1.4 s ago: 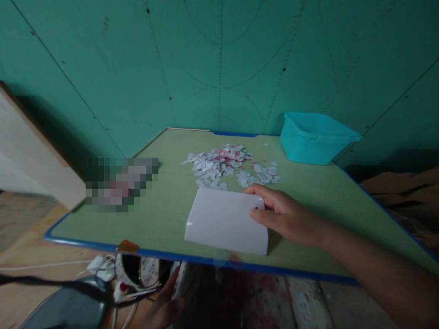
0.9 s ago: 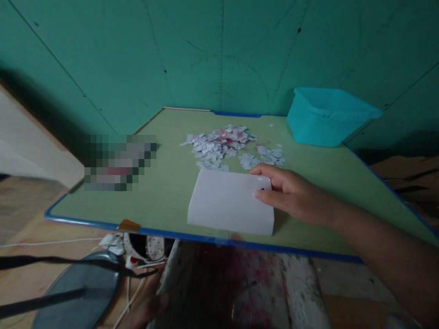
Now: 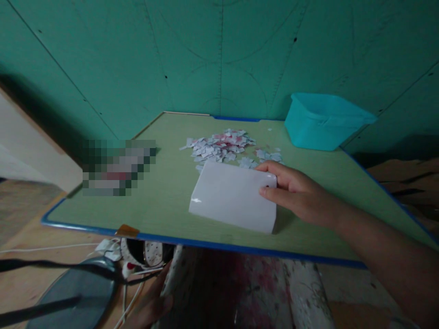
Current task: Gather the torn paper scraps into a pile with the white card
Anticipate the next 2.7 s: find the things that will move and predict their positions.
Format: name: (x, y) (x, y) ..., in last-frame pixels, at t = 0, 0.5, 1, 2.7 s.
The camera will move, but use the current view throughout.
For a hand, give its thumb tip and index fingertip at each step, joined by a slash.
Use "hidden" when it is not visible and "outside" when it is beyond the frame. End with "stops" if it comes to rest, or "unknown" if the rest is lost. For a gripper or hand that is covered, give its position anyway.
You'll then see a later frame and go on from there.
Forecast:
white card: (233, 196) (226, 213) (226, 214) (250, 159)
right hand: (257, 193)/(249, 184) (252, 206)/(243, 197) (252, 207)/(244, 199) (272, 162)/(271, 155)

